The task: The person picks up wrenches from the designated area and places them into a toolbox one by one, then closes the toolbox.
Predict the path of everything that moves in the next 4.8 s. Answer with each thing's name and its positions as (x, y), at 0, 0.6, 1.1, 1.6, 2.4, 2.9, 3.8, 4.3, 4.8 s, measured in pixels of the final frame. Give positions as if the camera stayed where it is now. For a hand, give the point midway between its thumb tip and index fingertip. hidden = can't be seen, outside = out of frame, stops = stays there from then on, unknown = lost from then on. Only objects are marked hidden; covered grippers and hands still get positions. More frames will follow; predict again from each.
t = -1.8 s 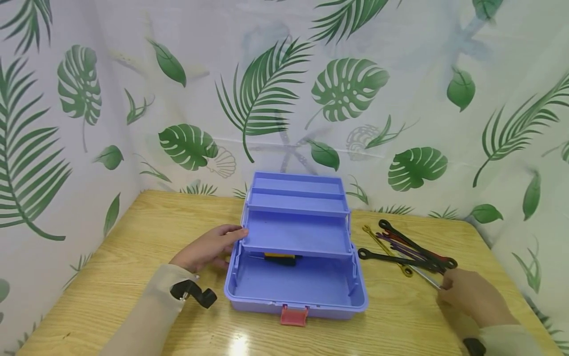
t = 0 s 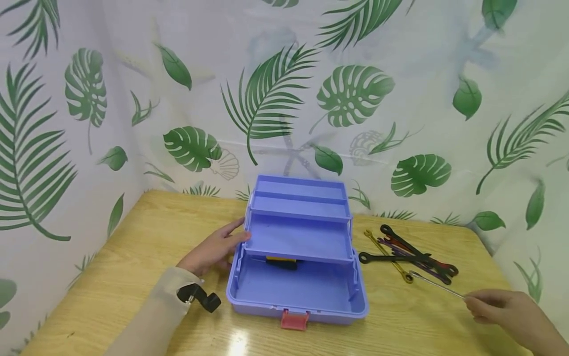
silver wrench: (442, 287) (402, 226) (413, 220) (383, 231) (350, 229) (329, 235) (307, 248) stops
right hand: (456, 287) (411, 241) (414, 236) (384, 234) (368, 233) (349, 236) (330, 242) (330, 245) (385, 233)

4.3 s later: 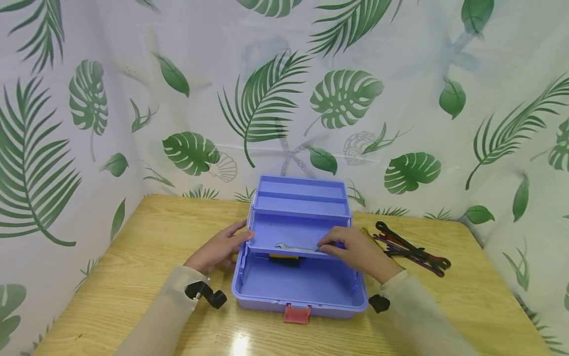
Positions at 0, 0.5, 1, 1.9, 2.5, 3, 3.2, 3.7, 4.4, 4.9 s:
black wrench: (397, 252) (397, 252) (397, 252) (402, 249) (403, 248) (412, 251) (408, 244) (403, 244) (406, 246) (402, 246)
right hand: (326, 242) (379, 229) (400, 250) (399, 253) (365, 251) (371, 262) (377, 263) (392, 270) stops

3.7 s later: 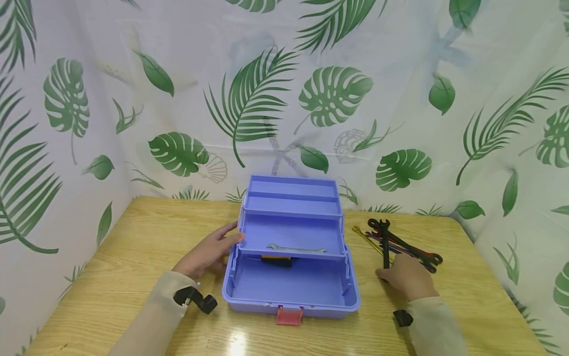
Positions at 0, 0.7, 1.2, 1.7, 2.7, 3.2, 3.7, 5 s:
black wrench: (386, 248) (387, 249) (386, 249) (390, 248) (391, 240) (392, 242) (390, 230) (384, 236)
right hand: (385, 268) (386, 270) (387, 270) (396, 259) (400, 255) (401, 256) (403, 245) (396, 247)

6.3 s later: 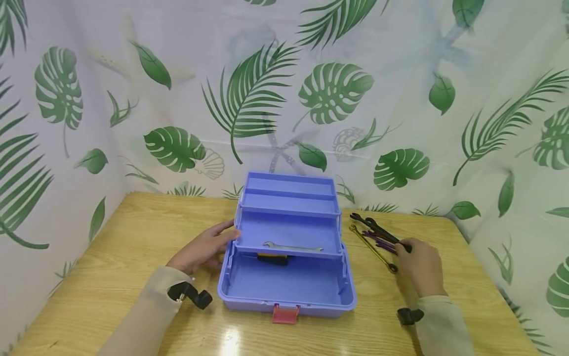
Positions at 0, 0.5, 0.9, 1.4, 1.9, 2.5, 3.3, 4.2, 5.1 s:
black wrench: (380, 231) (382, 222) (380, 212) (375, 208) (359, 212) (338, 226) (322, 232) (293, 241) (294, 247)
right hand: (397, 239) (400, 229) (398, 223) (395, 220) (383, 221) (366, 230) (349, 232) (321, 237) (358, 227)

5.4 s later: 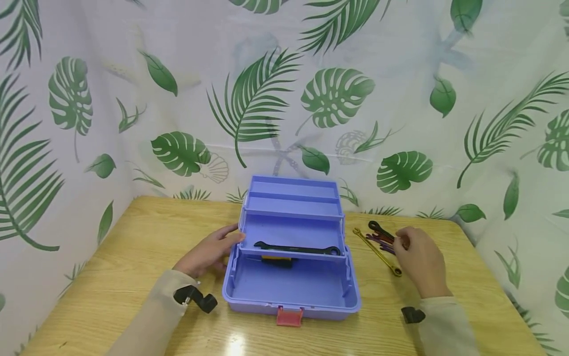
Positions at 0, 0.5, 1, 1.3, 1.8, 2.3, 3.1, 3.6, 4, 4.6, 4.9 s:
right hand: (393, 233) (394, 263) (393, 263) (393, 264) (393, 264) (392, 263) (389, 264) (390, 264) (390, 260) stops

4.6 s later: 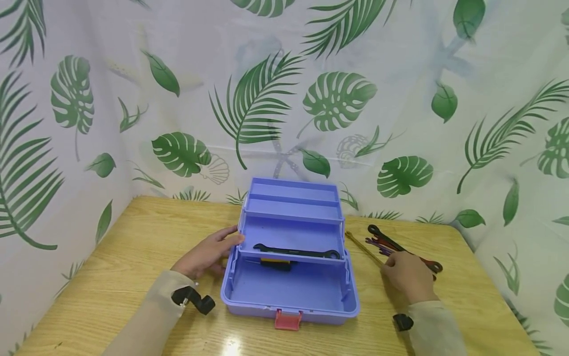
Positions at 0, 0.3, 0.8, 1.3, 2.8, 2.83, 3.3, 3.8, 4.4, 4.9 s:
gold wrench: (370, 253) (369, 253) (371, 252) (371, 238) (361, 222) (361, 222) (355, 225) (346, 231) (339, 233) (328, 236)
right hand: (386, 264) (385, 264) (385, 260) (387, 248) (379, 229) (379, 228) (376, 229) (368, 232) (364, 233) (354, 234)

